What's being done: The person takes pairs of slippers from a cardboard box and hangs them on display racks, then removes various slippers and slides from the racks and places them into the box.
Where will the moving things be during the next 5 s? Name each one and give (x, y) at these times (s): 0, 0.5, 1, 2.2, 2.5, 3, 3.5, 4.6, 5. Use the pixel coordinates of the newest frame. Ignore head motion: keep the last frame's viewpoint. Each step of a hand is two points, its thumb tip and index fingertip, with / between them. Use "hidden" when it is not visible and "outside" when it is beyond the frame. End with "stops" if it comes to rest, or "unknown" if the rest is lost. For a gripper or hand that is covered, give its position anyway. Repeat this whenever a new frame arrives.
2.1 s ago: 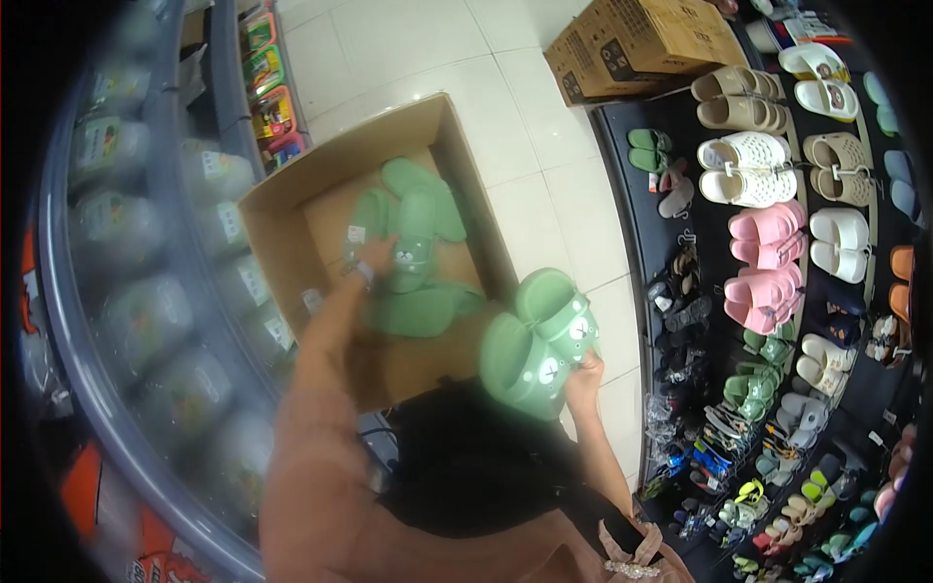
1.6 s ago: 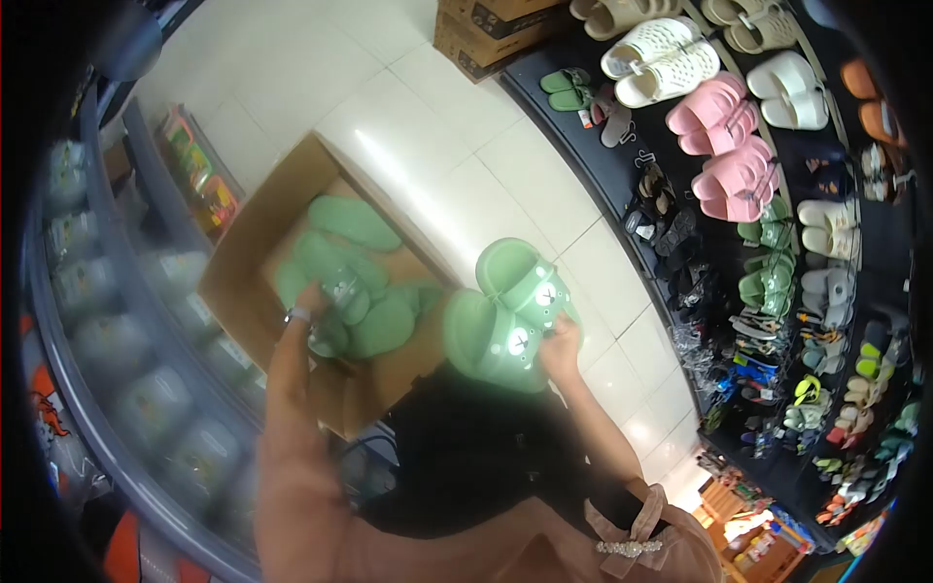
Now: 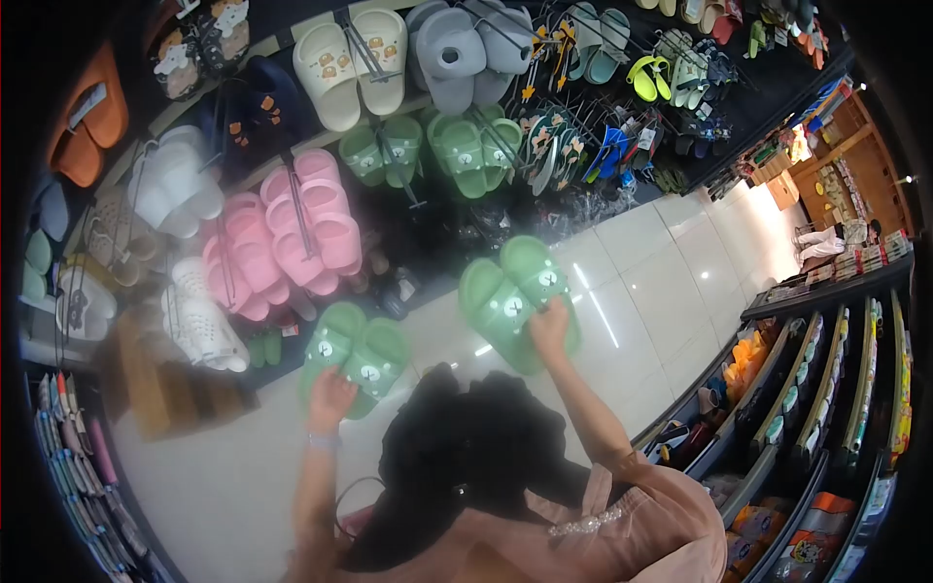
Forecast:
pair of green bear slippers: (518, 302) (530, 224) (527, 180) (486, 167) stops
pair of green bear slippers: (354, 359) (385, 306) (412, 273) (416, 258) (421, 247) (418, 215) (402, 193) (380, 180) (380, 180)
left hand: (335, 371)/(340, 366) (365, 311)/(370, 311) (395, 272)/(399, 273) (396, 275)/(408, 270) (401, 268)/(414, 262) (404, 240)/(415, 230) (388, 211)/(395, 205) (467, 479)/(470, 478) (493, 530)/(494, 525)
right hand: (536, 311)/(537, 301) (544, 227)/(546, 220) (542, 188)/(543, 184) (459, 241)/(454, 237) (450, 223)/(453, 222) (446, 192)/(448, 191) (428, 171)/(431, 167) (464, 310)/(464, 308) (413, 437)/(412, 433)

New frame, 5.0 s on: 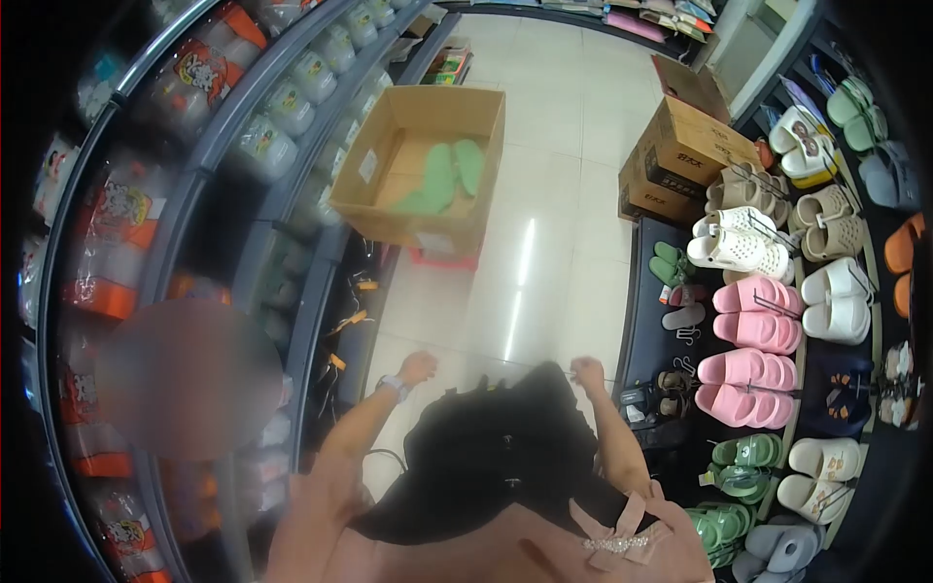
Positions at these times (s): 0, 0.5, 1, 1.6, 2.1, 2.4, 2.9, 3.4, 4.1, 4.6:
pair of green bear slippers: (421, 201) (421, 201) (421, 201) (419, 196) (419, 153) (426, 103) (458, 76) (471, 76) (482, 103) (487, 110)
left hand: (436, 359)/(438, 363) (423, 263)/(428, 264) (443, 202)/(439, 189) (430, 209)/(437, 190) (401, 148)/(412, 137) (394, 109)/(401, 91) (417, 62)/(422, 46) (440, 78)/(447, 65) (469, 97)/(478, 92) (465, 110)/(490, 105)
right hand: (572, 365)/(572, 365) (494, 253)/(495, 254) (475, 194)/(476, 195) (460, 185)/(462, 186) (448, 164)/(450, 164) (445, 158)/(447, 159) (444, 125)/(457, 127) (513, 89)/(520, 82) (506, 89)/(510, 85) (488, 82)/(492, 77)

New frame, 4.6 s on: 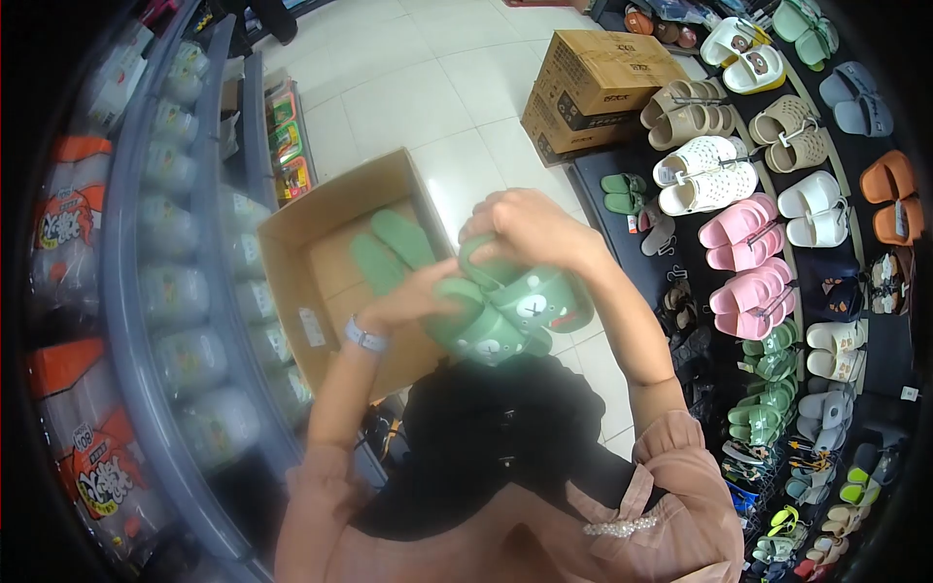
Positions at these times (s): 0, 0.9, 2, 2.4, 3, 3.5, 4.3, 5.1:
pair of green bear slippers: (510, 309) (507, 306) (472, 270) (471, 277) (461, 278) (451, 272) (454, 285) (627, 375)
pair of green bear slippers: (392, 252) (392, 252) (392, 252) (392, 252) (390, 247) (386, 255) (372, 296) (366, 292)
left hand: (465, 307)/(480, 266) (450, 317)/(470, 267) (450, 305)/(458, 269) (404, 270)/(416, 261) (394, 241)/(391, 218) (411, 227)/(401, 226) (390, 302)/(381, 303) (358, 288)/(357, 285)
right hand: (483, 259)/(473, 237) (538, 280)/(530, 293) (512, 271)/(497, 272) (508, 279)/(498, 283) (497, 294)/(490, 300) (485, 289)/(479, 298) (488, 297)/(482, 307) (633, 370)/(618, 364)

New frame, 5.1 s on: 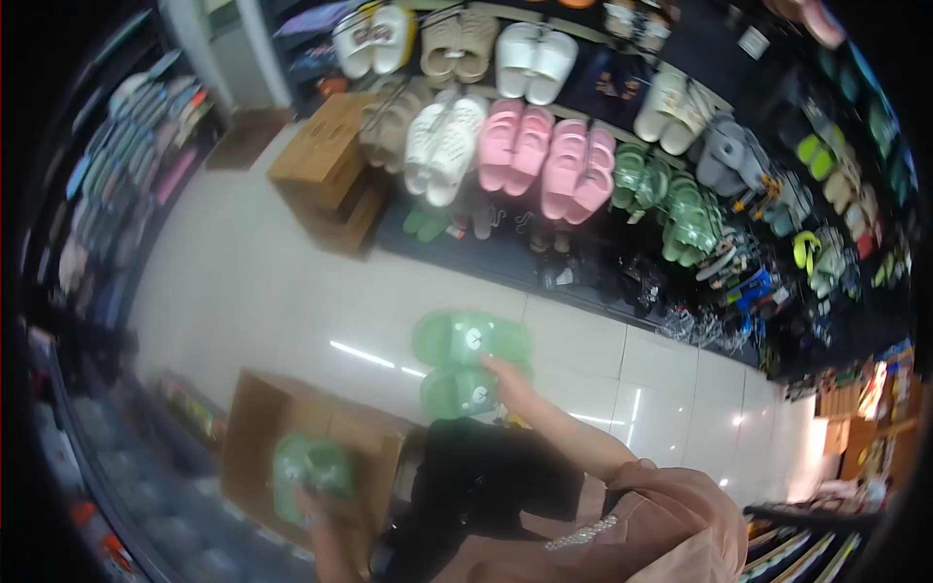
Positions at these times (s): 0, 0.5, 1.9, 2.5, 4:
pair of green bear slippers: (471, 366) (610, 330) (651, 225) (648, 221) (637, 197)
pair of green bear slippers: (312, 474) (305, 395) (569, 241) (586, 246) (620, 240)
left hand: (303, 476)/(302, 474) (291, 409)/(280, 402) (568, 223)/(566, 222) (590, 230)/(588, 230) (619, 236)/(615, 231)
right hand: (483, 353)/(474, 360) (635, 327)/(620, 322) (671, 224)/(660, 218) (668, 220)/(658, 215) (664, 230)/(651, 231)

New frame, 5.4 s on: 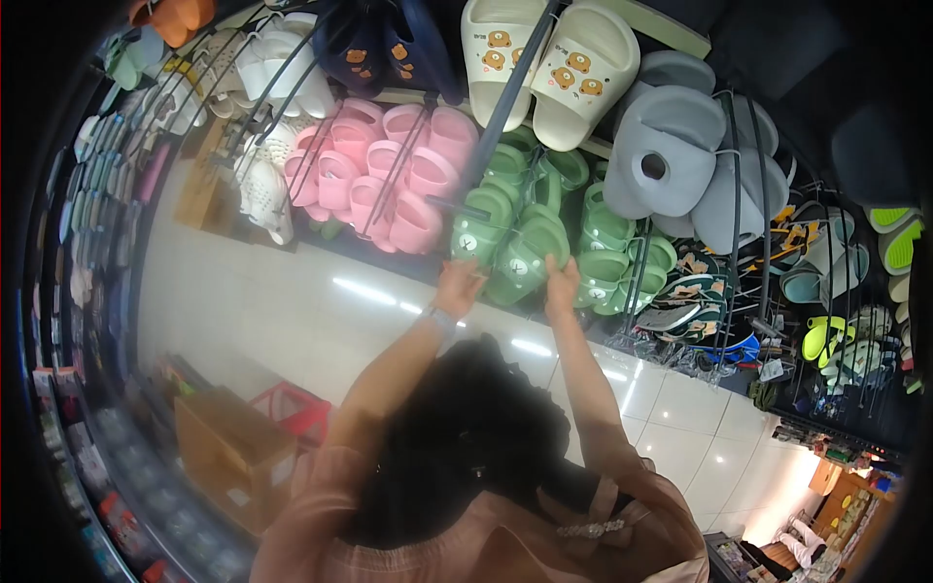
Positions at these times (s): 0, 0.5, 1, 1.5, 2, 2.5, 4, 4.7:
pair of plain white slides: (287, 73) (287, 73) (287, 73) (287, 73) (287, 73) (287, 73) (223, 169) (189, 240)
left hand: (475, 261)/(472, 259) (407, 315)/(411, 313) (325, 406)/(326, 404) (314, 439)/(315, 435) (279, 422)/(284, 419) (210, 322)/(213, 319) (160, 128)/(167, 120) (151, 126)/(161, 121)
right hand: (548, 255)/(551, 255) (544, 260)/(548, 256) (518, 290)/(527, 296) (345, 348)/(349, 348) (317, 336)/(322, 331) (249, 278)/(254, 281) (202, 195)/(220, 184) (179, 261)/(194, 256)

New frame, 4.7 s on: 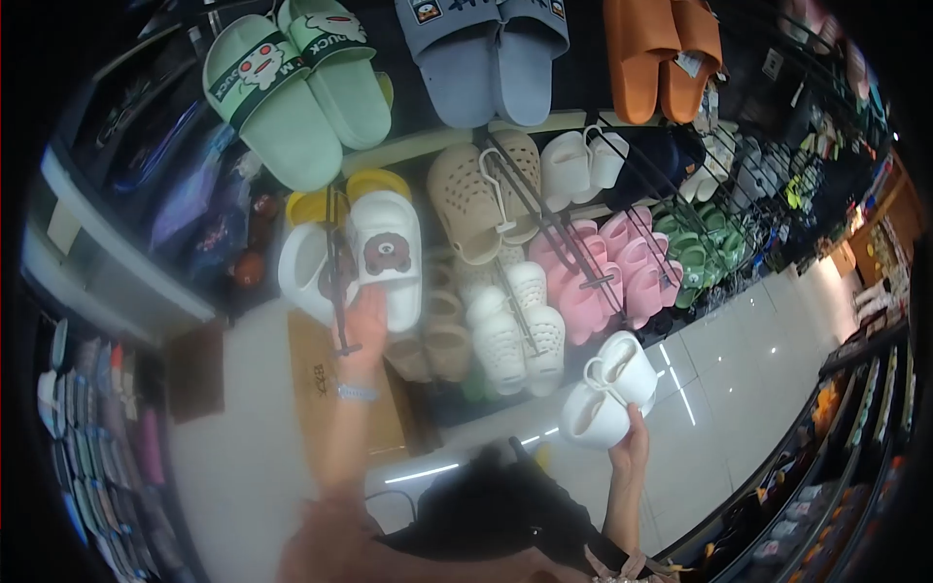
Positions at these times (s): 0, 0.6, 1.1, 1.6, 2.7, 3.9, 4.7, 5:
pair of plain white slides: (608, 389) (593, 434) (657, 523) outside outside hidden hidden hidden
pair of white slides with brown bears: (350, 267) (367, 352) (463, 443) (639, 511) outside hidden hidden hidden
pair of gray slides: (751, 163) (751, 163) (751, 163) (751, 163) (751, 163) (751, 163) (757, 177) (774, 194)
left hand: (337, 296)/(361, 284) (329, 400)/(360, 379) (481, 497)/(504, 472) (671, 554)/(668, 555) outside (686, 336)/(687, 337) (713, 288)/(710, 288) (719, 282)/(719, 282)
right hand: (633, 406)/(630, 394) (615, 453)/(615, 438) (668, 536)/(667, 527) outside outside (725, 356)/(721, 355) (778, 190)/(764, 185) (796, 201)/(785, 195)

